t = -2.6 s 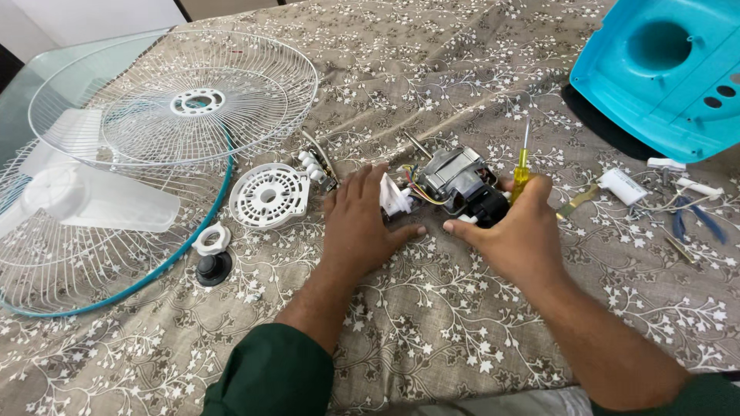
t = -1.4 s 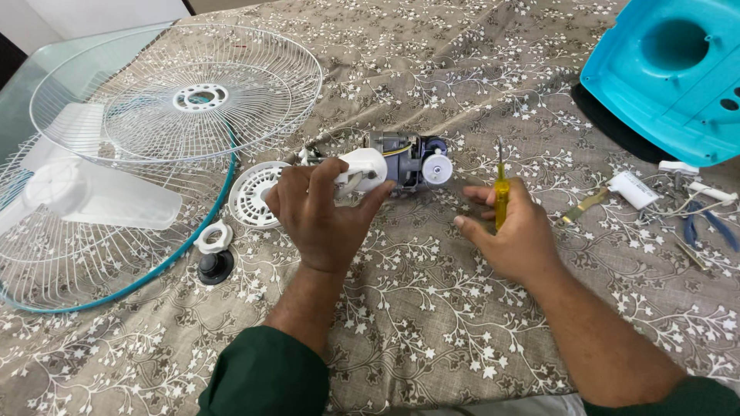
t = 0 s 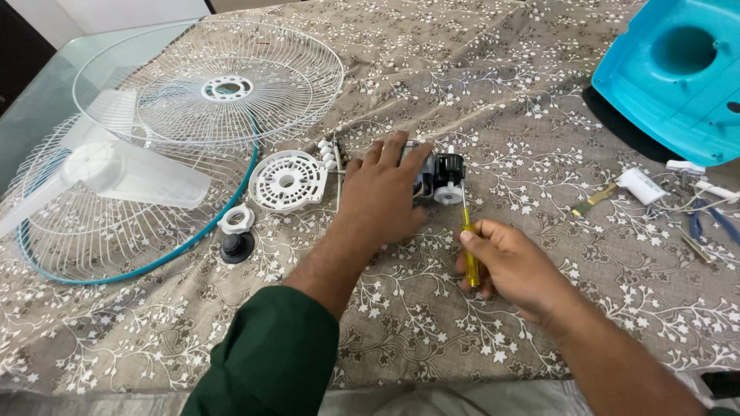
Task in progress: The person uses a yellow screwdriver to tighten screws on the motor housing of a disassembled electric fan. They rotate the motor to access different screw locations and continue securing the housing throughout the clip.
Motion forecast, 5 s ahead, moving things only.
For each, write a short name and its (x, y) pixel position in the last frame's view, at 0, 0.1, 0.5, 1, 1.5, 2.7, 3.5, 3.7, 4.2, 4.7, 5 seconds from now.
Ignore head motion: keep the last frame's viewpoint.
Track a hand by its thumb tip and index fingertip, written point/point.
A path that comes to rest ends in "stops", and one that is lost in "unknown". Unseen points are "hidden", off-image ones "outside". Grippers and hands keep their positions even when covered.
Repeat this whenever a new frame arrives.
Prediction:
yellow-handled screwdriver: (468, 232) (468, 231) (465, 222) (466, 224) (477, 213) (465, 219) (477, 208) (477, 210) (479, 218) (489, 214) (488, 214)
fan motor with white bracket: (421, 176) (420, 169) (428, 160) (426, 162) (428, 161) (416, 159) stops
left hand: (416, 214)/(429, 136) (412, 211)/(420, 131) (416, 190)/(419, 125) (419, 191)/(418, 125) (409, 193)/(423, 130) (413, 190)/(410, 129) (414, 184)/(407, 127) (414, 185)/(405, 127) (417, 186)/(410, 127) stops
right hand: (464, 233)/(456, 248) (469, 231)/(458, 245) (470, 215)/(450, 227) (471, 217)/(450, 231) (463, 205)/(455, 210) (476, 226)/(453, 218) (472, 199)/(451, 200) (488, 209)/(458, 203) (479, 213)/(473, 212) (496, 203)/(475, 198) (478, 210)/(475, 194)

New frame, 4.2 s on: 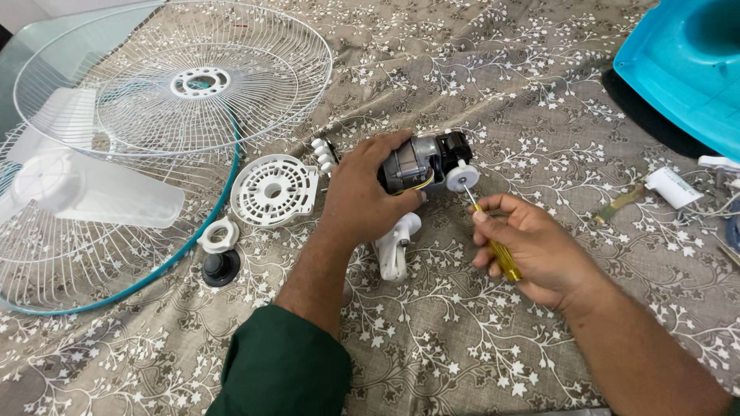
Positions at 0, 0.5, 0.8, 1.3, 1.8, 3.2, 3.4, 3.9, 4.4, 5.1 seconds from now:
yellow-handled screwdriver: (487, 226) (498, 223) (497, 223) (493, 225) (490, 222) (505, 186) (505, 172) stops
fan motor with white bracket: (414, 163) (415, 163) (417, 163) (417, 166) (419, 177) (404, 161) (399, 156) (392, 155) (393, 155) (400, 156)
left hand: (418, 198)/(407, 132) (417, 200)/(406, 130) (418, 199)/(409, 129) (426, 203)/(404, 131) (518, 289)/(504, 231) (420, 192)/(374, 160) (403, 188)/(363, 156) (405, 178)/(372, 158) (400, 183)/(363, 151) (406, 188)/(371, 160)
right hand: (486, 222)/(479, 219) (506, 211)/(482, 205) (486, 221)/(482, 201) (477, 222)/(479, 207) (479, 218)/(481, 202) (512, 195)/(500, 182) (512, 183)/(510, 176) (504, 168)/(508, 166) (494, 171)/(509, 154) (499, 167)/(513, 152)

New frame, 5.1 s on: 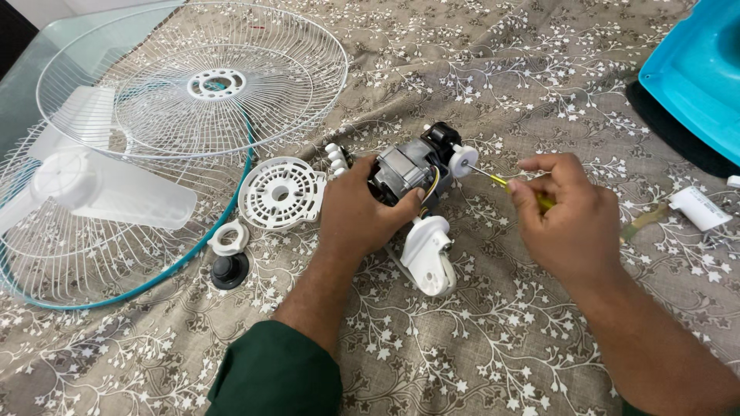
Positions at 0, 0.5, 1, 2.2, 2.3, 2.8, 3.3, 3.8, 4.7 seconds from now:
right hand: (513, 180)/(528, 166) (511, 183)/(534, 168) (499, 193)/(526, 169) (503, 198)/(535, 164) (491, 197)/(531, 166) (513, 191)/(528, 178) (506, 187)/(531, 166) (497, 197)/(529, 175) (490, 199)/(530, 170)

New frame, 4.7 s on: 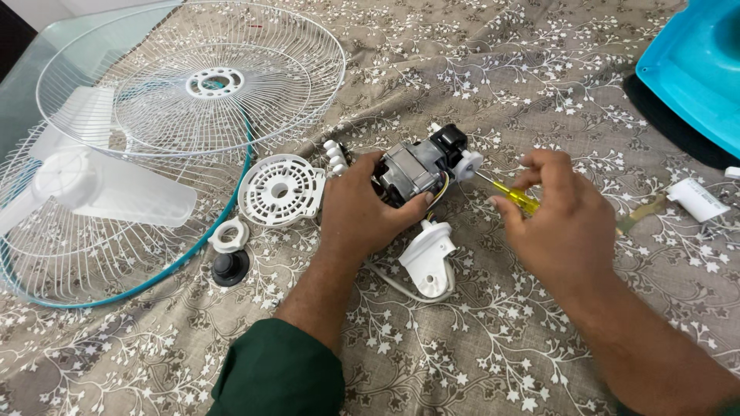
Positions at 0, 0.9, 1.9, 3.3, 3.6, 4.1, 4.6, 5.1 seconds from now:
yellow-handled screwdriver: (515, 195) (510, 164) (514, 163) (510, 190) (505, 189) (510, 193) stops
fan motor with white bracket: (416, 168) (400, 158) (403, 158) (412, 172) stops
left hand: (426, 202)/(383, 158) (415, 182)/(374, 159) (415, 185)/(377, 164) (425, 206)/(383, 162) stops
right hand: (489, 193)/(529, 163) (529, 170)/(540, 161) (537, 160)/(538, 169) (499, 192)/(511, 184) (506, 189)/(513, 203) (500, 193)/(520, 173) (495, 199)/(529, 171) (492, 199)/(528, 179)

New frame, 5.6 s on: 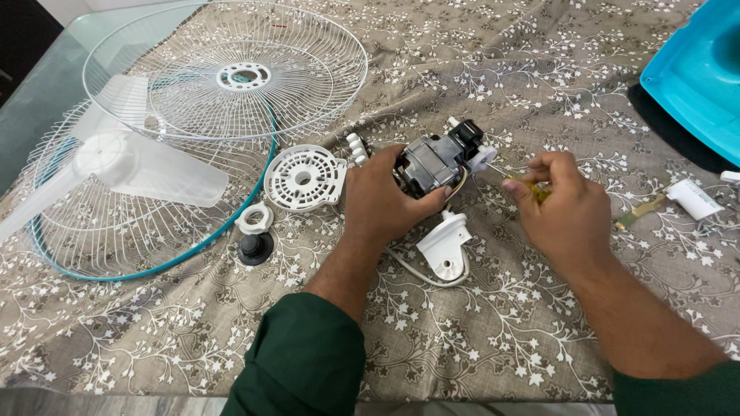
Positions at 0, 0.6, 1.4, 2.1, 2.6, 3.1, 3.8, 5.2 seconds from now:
yellow-handled screwdriver: (526, 185) (524, 184) (513, 171) (509, 182) (528, 176) (519, 175) (525, 177) (517, 186)
fan motor with white bracket: (436, 162) (435, 162) (435, 146) (444, 161) (428, 167) (428, 171) (435, 174) (439, 177)
left hand: (443, 195)/(404, 150) (444, 195)/(407, 148) (442, 172)/(415, 128) (467, 147)/(437, 125) (444, 151)/(445, 125) (440, 154)/(444, 130) (449, 165)/(448, 136) (453, 171)/(451, 139)
right hand: (505, 181)/(535, 162) (527, 183)/(532, 177) (518, 186)/(511, 167) (509, 182)/(509, 178) (532, 177)/(522, 171) (522, 176)/(510, 173) (511, 180)/(524, 174) (518, 181)/(513, 206)

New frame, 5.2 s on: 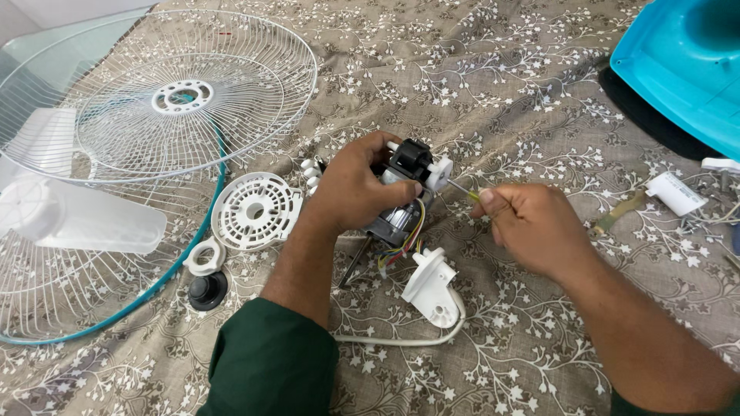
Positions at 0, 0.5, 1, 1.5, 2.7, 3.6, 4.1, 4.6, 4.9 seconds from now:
yellow-handled screwdriver: (482, 201) (485, 195) (484, 198) (486, 194) (492, 194) (489, 194) (486, 196) (491, 188) (479, 160)
fan motor with white bracket: (398, 201) (395, 200) (396, 200) (397, 200) (408, 205) (404, 204) (397, 202) (390, 199) (381, 196)
left hand: (411, 194)/(408, 159) (410, 189)/(405, 158) (411, 190)/(404, 156) (410, 188)/(405, 154) (427, 193)/(400, 151) (417, 193)/(402, 157) (414, 191)/(403, 153) (404, 185)/(396, 153) (393, 178)/(398, 151)
right hand: (481, 197)/(480, 220) (486, 194)/(488, 207) (483, 195)/(498, 218) (482, 189)/(489, 209) (479, 194)/(499, 192) (494, 178)/(482, 206) (490, 187)/(492, 192) (498, 187)/(518, 167) (493, 152)/(522, 138)

